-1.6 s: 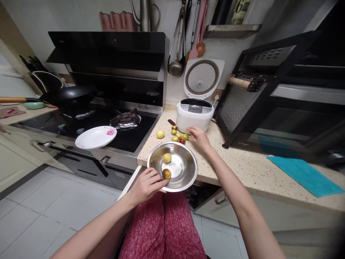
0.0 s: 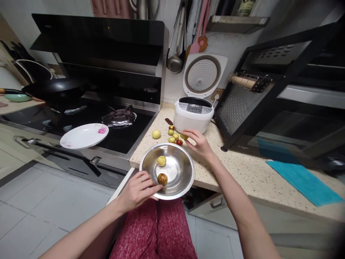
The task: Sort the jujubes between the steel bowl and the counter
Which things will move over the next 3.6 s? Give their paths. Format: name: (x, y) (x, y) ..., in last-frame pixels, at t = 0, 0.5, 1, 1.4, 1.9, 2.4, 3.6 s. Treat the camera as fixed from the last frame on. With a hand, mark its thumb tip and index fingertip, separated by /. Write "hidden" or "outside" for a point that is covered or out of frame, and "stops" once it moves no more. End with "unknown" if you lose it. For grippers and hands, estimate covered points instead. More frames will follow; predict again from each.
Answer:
yellow-green jujube: (184, 136) (173, 161) (174, 166) (172, 179) stops
dark red jujube: (179, 142) (179, 142) (179, 142) (179, 142) (179, 142) (182, 138) (172, 169)
right hand: (185, 140)/(179, 134) (176, 166)/(167, 161) (176, 167)/(168, 163) (182, 140)/(179, 139) (179, 145)/(176, 141) (180, 142)/(180, 138) (175, 165)/(171, 163)

